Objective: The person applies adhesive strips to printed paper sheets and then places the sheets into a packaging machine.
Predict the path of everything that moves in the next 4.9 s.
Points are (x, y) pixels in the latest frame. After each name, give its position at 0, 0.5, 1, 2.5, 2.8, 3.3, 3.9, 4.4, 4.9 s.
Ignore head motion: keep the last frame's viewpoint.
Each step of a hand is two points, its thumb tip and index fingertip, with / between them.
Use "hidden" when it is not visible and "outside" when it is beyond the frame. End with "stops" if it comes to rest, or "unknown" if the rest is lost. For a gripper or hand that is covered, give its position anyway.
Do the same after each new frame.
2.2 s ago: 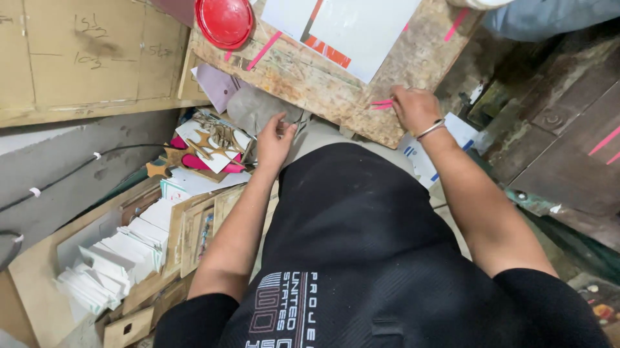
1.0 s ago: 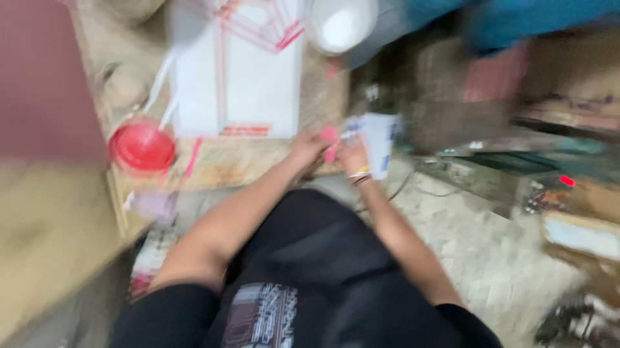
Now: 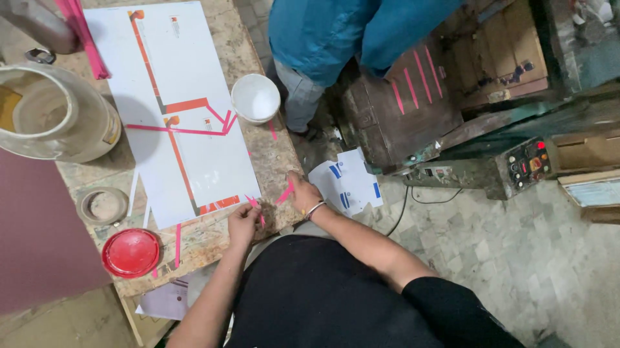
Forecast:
pointed pink strip: (258, 212) (254, 213) (241, 211) (181, 206) (183, 207) stops
left hand: (258, 207)/(259, 208) (256, 205)/(255, 204) (237, 213)/(234, 215) (176, 212)/(174, 209) (180, 214)/(178, 209) (196, 228)/(179, 215) (206, 225)/(188, 214) stops
right hand: (292, 192)/(290, 173) (282, 191)/(282, 175) (246, 202)/(244, 193) (181, 195)/(188, 192) (182, 195)/(192, 193) (181, 193)/(190, 190) (181, 189)/(189, 190) (250, 164)/(247, 131) (279, 151)/(283, 109)

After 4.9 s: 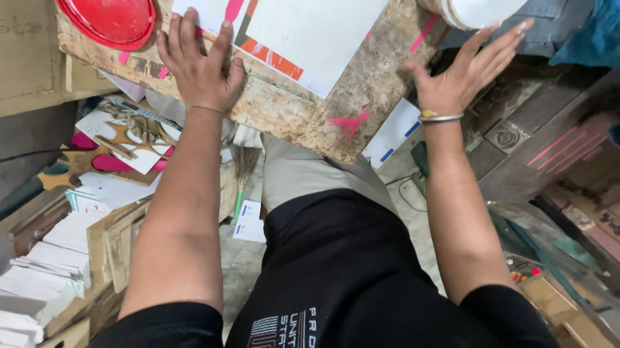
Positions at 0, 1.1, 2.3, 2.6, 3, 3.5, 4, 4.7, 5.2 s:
left hand: (235, 61)/(229, 27) (236, 59)/(228, 27) (236, 60)/(232, 29) (237, 63)/(232, 30) (237, 63)/(230, 31) (244, 60)/(229, 23) stops
right hand: (409, 73)/(493, 34) (487, 51)/(517, 5) outside outside outside (258, 74)/(245, 13) (216, 61)/(222, 0) (233, 66)/(229, 3) (253, 48)/outside

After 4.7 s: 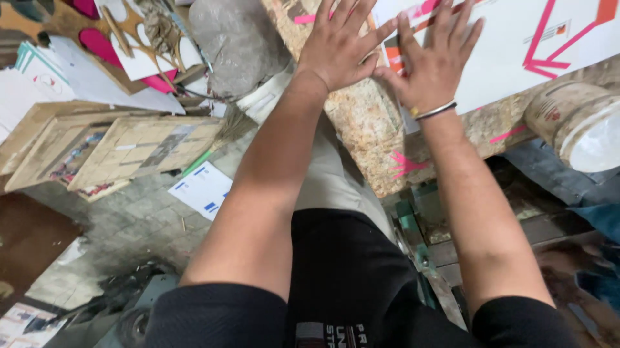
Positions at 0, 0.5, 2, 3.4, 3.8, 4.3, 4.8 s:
pointed pink strip: (422, 11) (422, 11) (422, 11) (422, 11) (422, 11) (461, 45) (486, 84)
white printed paper sheet with orange stripes: (504, 46) (504, 46) (504, 46) (504, 46) (521, 35) (555, 24) (542, 27)
left hand: (373, 56)/(398, 17) (376, 56)/(398, 20) (371, 56)/outside (381, 56)/outside (408, 36)/outside (426, 46)/(434, 39) (423, 58)/(431, 48)
right hand: (376, 59)/(409, 4) (395, 54)/(434, 4) (360, 87)/(376, 31) (402, 148)/(448, 125) (418, 116)/(451, 94) (449, 78)/(501, 61) (521, 97)/(553, 97)

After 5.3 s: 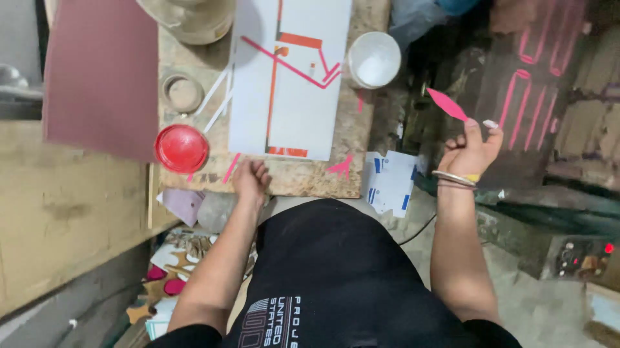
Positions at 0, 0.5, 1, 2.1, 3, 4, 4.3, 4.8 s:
pointed pink strip: hidden hidden (346, 161) (335, 166) hidden (247, 128) stops
left hand: (246, 160)/(253, 162) (324, 175)/(316, 165) (343, 168)/(336, 170) (331, 169)/(333, 167) (239, 136)/(239, 133) (252, 160)/(246, 141) (254, 158)/(247, 141) (257, 161)/(250, 144)
right hand: (472, 123)/(489, 124) (529, 156)/(526, 149) (545, 142)/(539, 140) (344, 163)/(343, 154) (249, 126)/(259, 106) (335, 86)/(344, 70) (348, 72)/(367, 54) (349, 69)/(374, 67)

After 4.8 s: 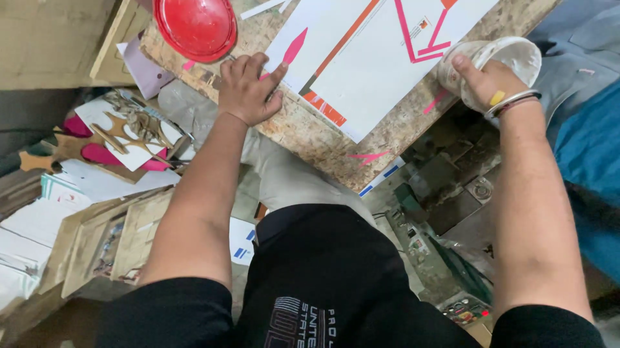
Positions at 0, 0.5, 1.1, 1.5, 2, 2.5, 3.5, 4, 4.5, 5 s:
pointed pink strip: (294, 46) (294, 46) (294, 46) (294, 46) (294, 46) (294, 46) (294, 46) (296, 36) (295, 35) (451, 153)
left hand: (278, 93)/(284, 66) (271, 93)/(276, 68) (279, 87)/(282, 61) (278, 87)/(280, 60) (282, 91)/(286, 59) (283, 88)/(283, 60) (280, 86)/(282, 59) (281, 88)/(280, 51) (275, 88)/(265, 36) (281, 85)/(263, 32)
right hand: (457, 60)/(473, 74) (570, 93)/(509, 102) (295, 88)/(290, 49) (303, 84)/(298, 49) (285, 82)/(296, 25) (290, 79)/(298, 28) (300, 77)/(313, 10) (287, 94)/(290, 40) (311, 102)/(303, 35) (504, 197)/(454, 147)

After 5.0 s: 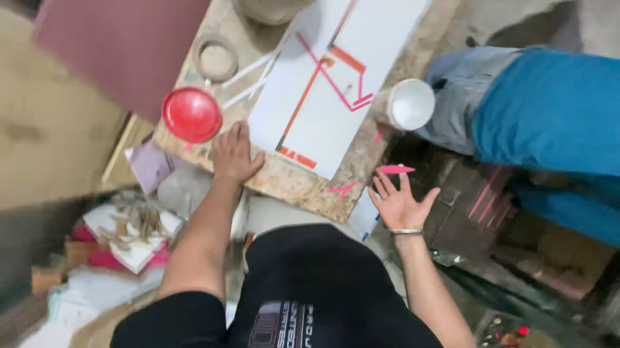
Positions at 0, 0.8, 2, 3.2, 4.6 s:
pointed pink strip: (396, 169) (416, 254) (422, 272) (521, 254) (548, 217)
white printed paper sheet with orange stripes: (329, 72) (321, 114) (331, 94) (322, 94) (350, 74)
left hand: (261, 154)/(242, 122) (273, 133)/(269, 134) (326, 148)/(323, 126) (336, 145)/(325, 127) (336, 145)/(329, 130)
right hand: (442, 189)/(399, 165) (438, 290)/(415, 251) (444, 308)/(420, 268) (545, 296)/(517, 254) (557, 265)/(525, 218)

